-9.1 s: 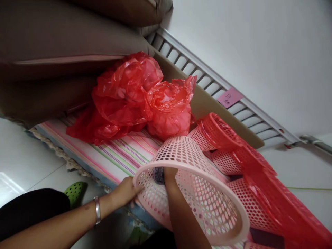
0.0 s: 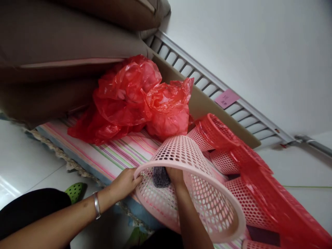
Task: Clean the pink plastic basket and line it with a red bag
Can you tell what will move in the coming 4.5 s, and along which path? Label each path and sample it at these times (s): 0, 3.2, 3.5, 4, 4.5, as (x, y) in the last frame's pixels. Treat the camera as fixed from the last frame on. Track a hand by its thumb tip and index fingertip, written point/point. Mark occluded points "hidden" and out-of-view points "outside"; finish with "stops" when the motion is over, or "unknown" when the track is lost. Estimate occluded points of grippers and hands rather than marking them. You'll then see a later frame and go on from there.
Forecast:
pink perforated plastic basket: (189, 188) (188, 186) (188, 188) (193, 196) (186, 186)
blue-gray cleaning cloth: (161, 176) hidden (154, 184) (152, 195) (158, 170)
left hand: (142, 175)/(142, 181) (145, 184)/(145, 183) (147, 188)/(145, 195) (147, 185)/(145, 192) (144, 176)/(142, 182)

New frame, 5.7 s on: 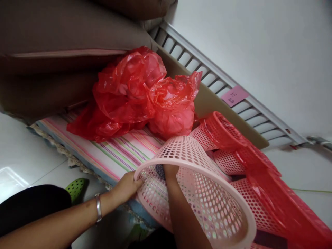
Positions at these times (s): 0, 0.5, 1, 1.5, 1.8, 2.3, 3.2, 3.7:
pink perforated plastic basket: (193, 191) (192, 196) (198, 195) (196, 196) (196, 201) (201, 192) (199, 201) (195, 190)
blue-gray cleaning cloth: (160, 171) (145, 205) (153, 190) (160, 178) (143, 213) (165, 173) (149, 205) hidden
left hand: (145, 180)/(143, 187) (148, 186)/(143, 196) (147, 184)/(146, 193) (150, 185)/(146, 203) (152, 187)/(148, 197) (153, 177)/(148, 188) (152, 182)/(147, 192) (150, 178)/(147, 184)
right hand: (166, 154)/(169, 153) (152, 193)/(153, 186) unknown

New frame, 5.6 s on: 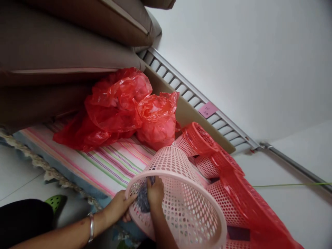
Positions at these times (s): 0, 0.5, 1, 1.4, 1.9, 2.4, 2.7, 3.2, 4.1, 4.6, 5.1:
blue-gray cleaning cloth: (144, 195) (145, 201) (149, 183) (139, 204) (147, 196) (148, 185) (131, 216) (144, 189) (124, 219) (126, 217) (143, 193)
left hand: (141, 192)/(135, 208) (141, 197)/(138, 205) (136, 195)/(135, 196) (136, 195)/(134, 204) (135, 196)/(134, 198) (134, 195)/(132, 210) (135, 193)/(131, 208) (136, 186)/(137, 191) (133, 181)/(137, 182) (135, 179)/(137, 181) (140, 183)/(139, 183)
right hand: (150, 177)/(152, 176) (150, 180)/(152, 178) (153, 171)/(155, 170) (146, 184)/(148, 182) (151, 174)/(153, 173) (152, 168)/(154, 171) (139, 193)/(143, 189) (149, 171)/(152, 169) (134, 196)/(135, 192) (135, 196)/(137, 191) unknown

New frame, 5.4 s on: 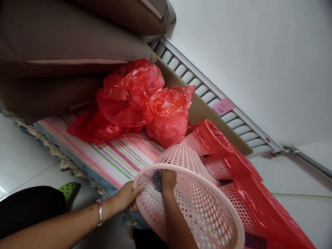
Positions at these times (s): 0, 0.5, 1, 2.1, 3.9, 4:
pink perforated plastic basket: (188, 196) (187, 204) (188, 192) (188, 199) (183, 194) (183, 197)
blue-gray cleaning cloth: (157, 180) (140, 210) hidden (155, 189) hidden (136, 208)
left hand: (145, 185)/(141, 202) (147, 186)/(144, 194) (148, 182)/(146, 185) (149, 188)/(142, 195) (142, 181)/(140, 189) (141, 182)/(139, 190)
right hand: (163, 165)/(165, 166) (149, 189)/(151, 187) unknown

